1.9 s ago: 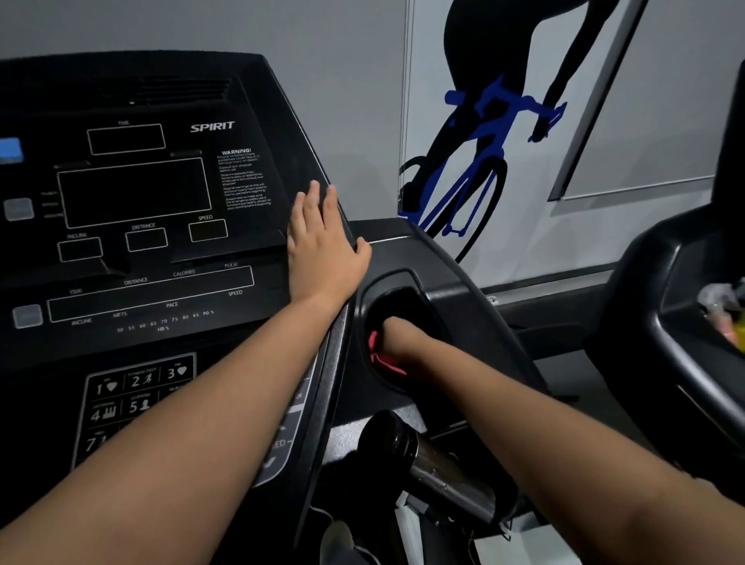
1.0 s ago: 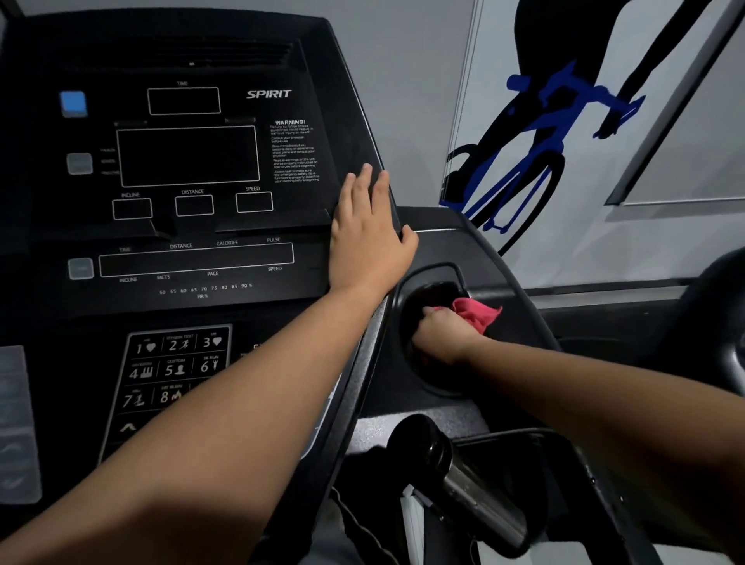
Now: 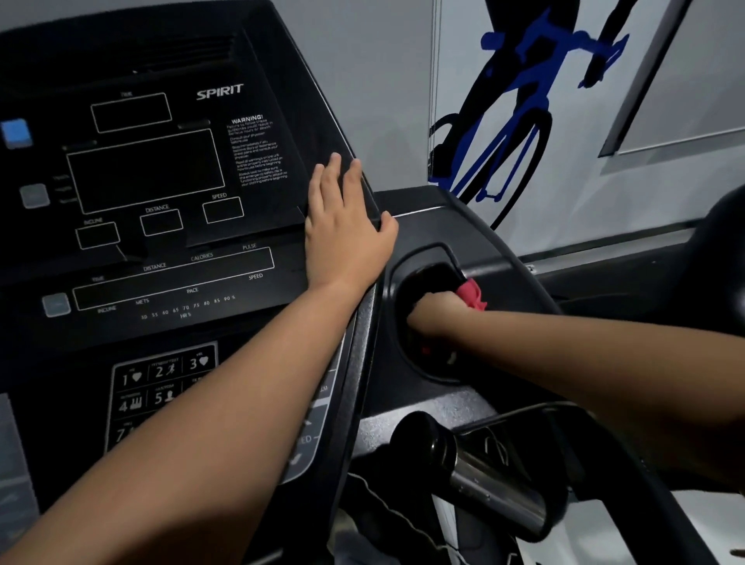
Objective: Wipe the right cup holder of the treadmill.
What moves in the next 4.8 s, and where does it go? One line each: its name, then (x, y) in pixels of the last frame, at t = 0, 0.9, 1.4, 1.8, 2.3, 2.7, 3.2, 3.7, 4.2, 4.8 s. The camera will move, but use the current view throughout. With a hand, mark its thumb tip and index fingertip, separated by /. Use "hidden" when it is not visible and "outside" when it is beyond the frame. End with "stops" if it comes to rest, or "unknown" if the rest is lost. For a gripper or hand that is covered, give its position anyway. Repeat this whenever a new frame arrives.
pink cleaning cloth: (469, 296) (424, 349) (488, 313) (453, 362) (475, 364) (416, 336) (387, 463) (420, 514) (405, 525) outside
left hand: (383, 209)/(351, 157) (382, 210)/(353, 163) (384, 210)/(354, 164) (372, 212)/(358, 169) (390, 247)/(404, 245) (396, 344)/(394, 328) (391, 407)/(390, 405) (370, 424)/(377, 426) (376, 476)/(381, 468) (396, 493)/(389, 479)
right hand: (416, 327)/(416, 323) (444, 379)/(430, 358) (482, 336)/(482, 324) (437, 334)/(443, 363) (450, 262)/(433, 283) (446, 223)/(422, 236) (444, 426)/(435, 446) (361, 495)/(388, 426) (351, 431)/(395, 463) (380, 404)/(403, 454)

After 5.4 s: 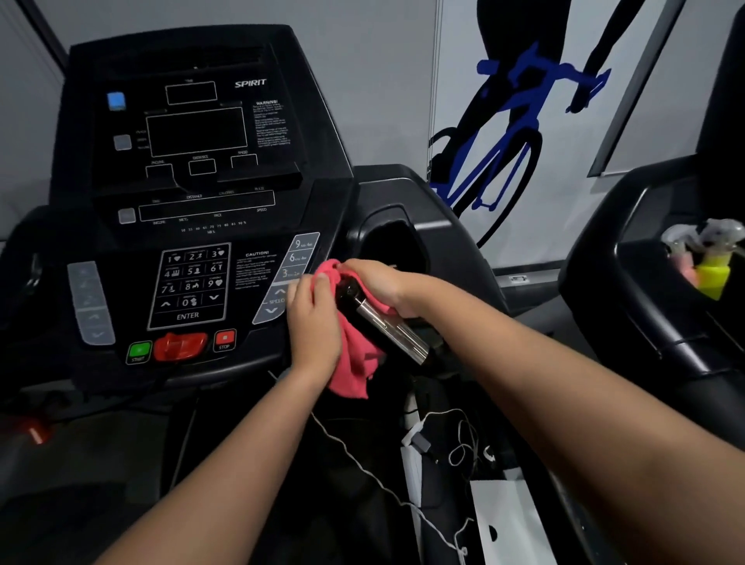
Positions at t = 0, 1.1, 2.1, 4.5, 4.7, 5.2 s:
pink cleaning cloth: (353, 350) (323, 337) (349, 285) (375, 349) (339, 307) (412, 371)
left hand: (320, 273)/(334, 285) (356, 262)/(371, 271) (335, 319)/(342, 300) (350, 312)/(381, 308) (297, 292)/(355, 284) (408, 346)/(439, 343)
right hand: (342, 263)/(333, 289) (345, 259)/(337, 294) (333, 294)/(352, 252) (399, 313)/(388, 304) (346, 288)/(365, 264) (436, 339)/(419, 345)

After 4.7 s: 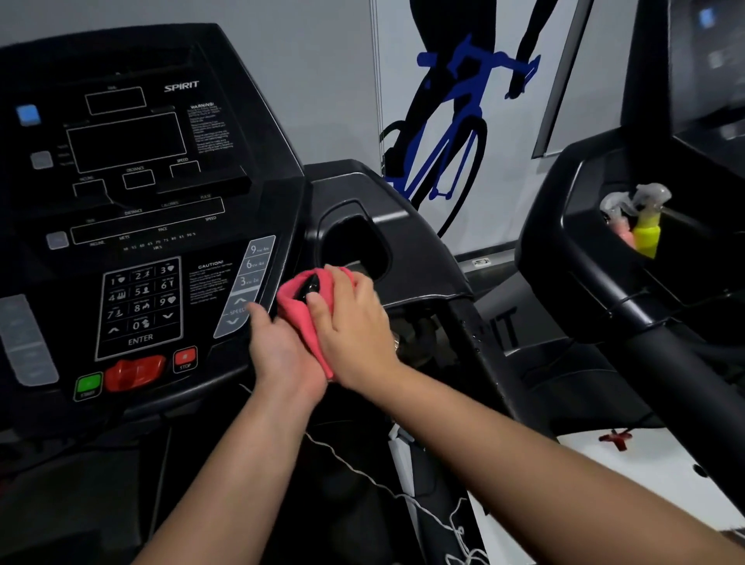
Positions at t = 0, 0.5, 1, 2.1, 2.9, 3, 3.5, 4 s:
pink cleaning cloth: (303, 309) (385, 362) (389, 380) (281, 262) (399, 335) (402, 335) (403, 361) (416, 323)
left hand: (257, 299)/(318, 284) (379, 339)/(408, 331) (380, 349)/(409, 355) (236, 266)/(305, 257) (394, 335)/(419, 342) (395, 332)/(419, 338) (388, 337)/(408, 341) (392, 328)/(417, 333)
right hand: (307, 288)/(324, 262) (404, 328)/(389, 337) (409, 330)/(397, 325) (255, 280)/(276, 251) (405, 333)/(385, 320) (414, 332)/(402, 315) (429, 350)/(427, 329) (396, 330)/(411, 324)

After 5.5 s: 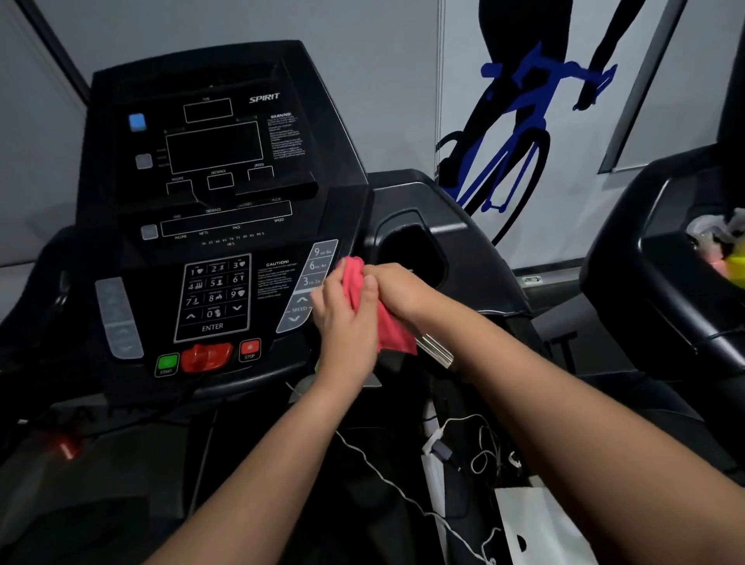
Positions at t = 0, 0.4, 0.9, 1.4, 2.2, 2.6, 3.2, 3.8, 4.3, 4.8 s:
pink cleaning cloth: (378, 312) (393, 317) (382, 313) (461, 260) (461, 343) (474, 350) (440, 323) (458, 337) (548, 295) (541, 316)
left hand: (369, 274)/(348, 257) (396, 265)/(406, 284) (364, 290)/(393, 301) (464, 200)/(478, 209) (397, 266)/(388, 296) (392, 266)/(383, 298) (390, 267)/(383, 290) (379, 259)/(381, 293) stops
right hand: (356, 275)/(359, 292) (413, 304)/(411, 318) (374, 331)/(395, 282) (471, 216)/(453, 211) (469, 340)/(448, 343) (468, 348)/(485, 349) (436, 332)/(430, 325) (461, 339)/(449, 350) (536, 247)/(532, 261) (555, 321)/(523, 301)

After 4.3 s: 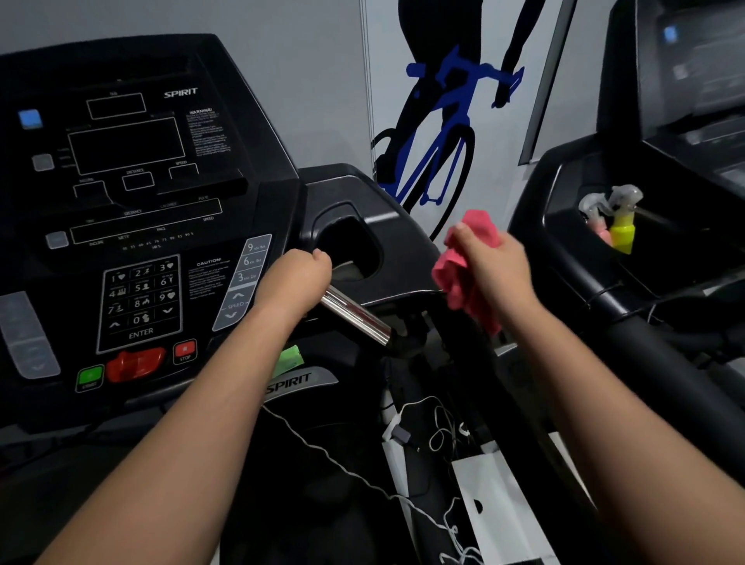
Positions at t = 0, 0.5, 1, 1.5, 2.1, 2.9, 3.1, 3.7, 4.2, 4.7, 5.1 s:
pink cleaning cloth: (466, 268) (466, 290) (451, 299) (443, 304) (444, 315) (443, 297) (449, 315) (493, 334) (462, 312) (476, 305) (507, 353)
left hand: (314, 248)/(319, 279) (310, 251)/(323, 283) (308, 253)/(320, 286) (318, 250)/(315, 284) (322, 251)/(318, 287) (332, 270)/(324, 286) (333, 266)/(323, 288) (330, 267)/(324, 285) (331, 265)/(322, 286) (338, 257)/(325, 284) (339, 256)/(326, 282)
right hand: (452, 226)/(450, 239) (478, 294)/(450, 278) (436, 300)/(433, 298) (444, 309)/(445, 309) (445, 323)/(445, 315) (436, 293)/(444, 295) (443, 328)/(441, 310) (468, 307)/(468, 310) (429, 317)/(425, 306) (469, 303)/(466, 305) (463, 295)/(456, 309)

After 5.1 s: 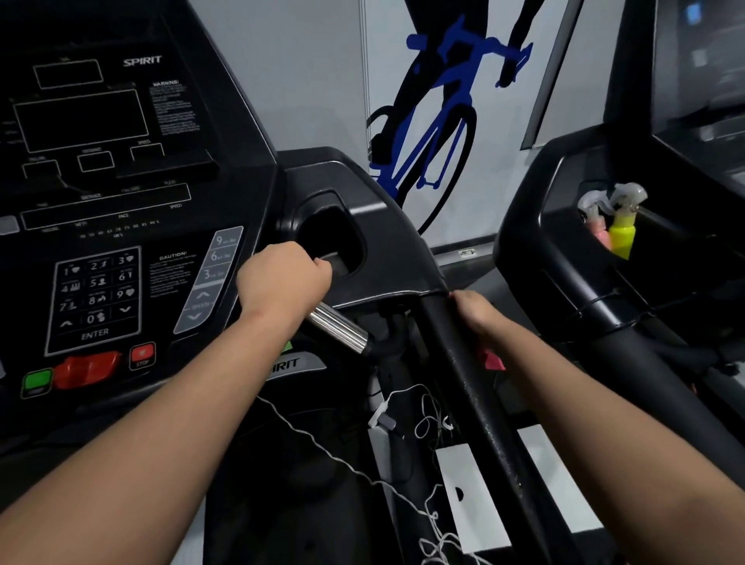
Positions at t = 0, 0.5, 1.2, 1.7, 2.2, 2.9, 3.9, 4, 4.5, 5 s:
pink cleaning cloth: (491, 359) (457, 313) (468, 309) (472, 310) (474, 315) (433, 357) (477, 331) (428, 328) (435, 306) (459, 303)
right hand: (449, 295)/(441, 310) (412, 327)/(410, 317) (412, 327)/(406, 317) (409, 325)/(410, 315) (408, 325)/(410, 316) (436, 361)/(431, 347) (412, 342)/(408, 326) (427, 331)/(423, 322) (435, 310)/(432, 303) (446, 302)/(451, 305)

